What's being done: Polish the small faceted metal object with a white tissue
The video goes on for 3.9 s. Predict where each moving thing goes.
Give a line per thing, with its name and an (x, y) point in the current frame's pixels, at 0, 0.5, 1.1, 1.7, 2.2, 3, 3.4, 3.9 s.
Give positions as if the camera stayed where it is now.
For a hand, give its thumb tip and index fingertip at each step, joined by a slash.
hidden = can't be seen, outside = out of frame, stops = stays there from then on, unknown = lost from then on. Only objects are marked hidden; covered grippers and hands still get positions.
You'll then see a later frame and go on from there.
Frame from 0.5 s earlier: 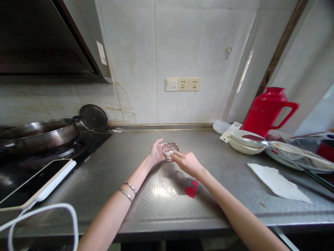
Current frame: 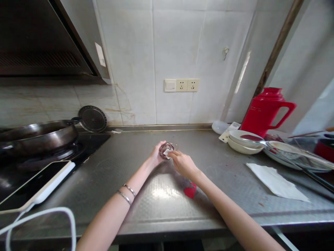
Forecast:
left hand: (166, 142)/(172, 145) (164, 140)/(171, 143) (164, 141)/(173, 148) (164, 141)/(169, 144) (162, 140)/(172, 142) (167, 142)/(173, 146) (163, 139)/(166, 140) (163, 138)/(170, 138)
right hand: (174, 161)/(167, 158) (168, 161)/(165, 156) (176, 159)/(171, 160) (170, 162)/(163, 156) (169, 157)/(166, 155) (172, 161)/(170, 162) (172, 163)/(163, 157) (169, 156)/(167, 155)

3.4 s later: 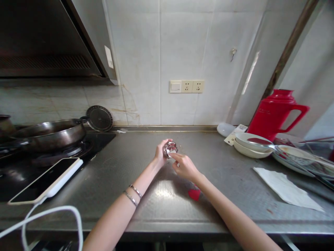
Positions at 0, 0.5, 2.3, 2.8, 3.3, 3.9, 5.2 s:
small white tissue piece: (170, 153) (172, 148) (168, 150) (169, 151) (168, 150) (168, 151) (185, 140)
right hand: (176, 163)/(167, 157) (174, 156)/(172, 155) (169, 160)/(167, 158) (171, 155)/(169, 154) (175, 153)/(171, 154) (172, 158)/(168, 158) (188, 137)/(185, 138)

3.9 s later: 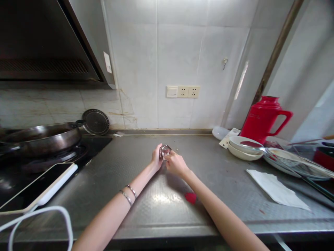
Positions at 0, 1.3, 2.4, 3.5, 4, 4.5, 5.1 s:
small faceted shiny cup: (165, 151) (167, 152) (167, 158) (160, 154) (166, 155) stops
small white tissue piece: (165, 155) (181, 144) (168, 149) (161, 153) (158, 153) (163, 150) (170, 150)
left hand: (162, 144)/(165, 147) (163, 144)/(172, 149) (164, 148)/(175, 157) (156, 149)/(162, 151) (161, 149)/(167, 154) unknown
right hand: (169, 162)/(165, 162) (185, 141)/(181, 142) (173, 153)/(168, 151) (165, 160)/(160, 158) (164, 163)/(157, 161) (171, 157)/(163, 155) (175, 156)/(169, 155)

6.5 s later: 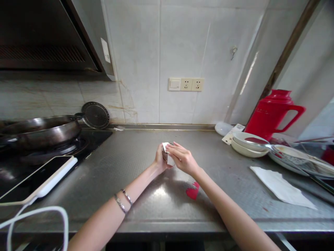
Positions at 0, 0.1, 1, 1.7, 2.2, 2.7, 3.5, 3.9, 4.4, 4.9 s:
small faceted shiny cup: (167, 154) (167, 154) hidden (168, 151) (163, 148) (169, 150) (166, 151) (163, 147) (168, 150) (169, 153)
small white tissue piece: (166, 146) (167, 146) (174, 146) (171, 142) (165, 148) (162, 149) (172, 145) (168, 145) (166, 152) (177, 144)
right hand: (171, 155)/(164, 152) (172, 153)/(165, 151) (178, 150)/(172, 149) (177, 147)/(172, 145) (172, 156)/(165, 151) (169, 158)/(161, 153) (177, 150)/(170, 146) (174, 154)/(167, 151) (171, 158)/(163, 153) (183, 144)/(177, 142)

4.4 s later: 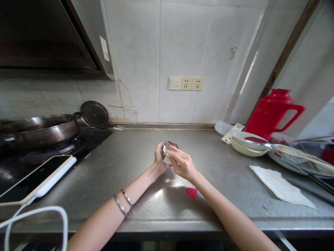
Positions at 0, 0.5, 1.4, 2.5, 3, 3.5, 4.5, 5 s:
small faceted shiny cup: (168, 149) (169, 152) (172, 157) (175, 149) (171, 147) (171, 148) (170, 149) (172, 149)
small white tissue piece: (165, 151) (177, 143) hidden (183, 144) (178, 145) (183, 139) (168, 147) (177, 140)
right hand: (171, 157)/(163, 153) (183, 143)/(177, 141) unknown

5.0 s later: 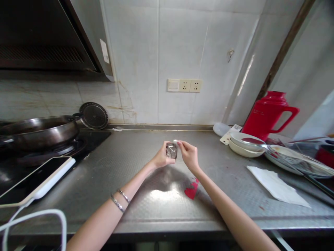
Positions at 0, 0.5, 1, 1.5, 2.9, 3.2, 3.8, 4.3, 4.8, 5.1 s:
small white tissue piece: (175, 142) (171, 146) (180, 141) (175, 143) (169, 147) (167, 151) (168, 148) (175, 144) (173, 144) (171, 145)
right hand: (179, 143)/(175, 142) (175, 148)/(170, 146) (183, 140)/(179, 144) (177, 144)/(173, 145) (174, 149)/(168, 148) (171, 153)/(164, 153) (172, 151)/(165, 149) (179, 143)/(174, 145) (176, 145)/(172, 142) (175, 147)/(170, 145)

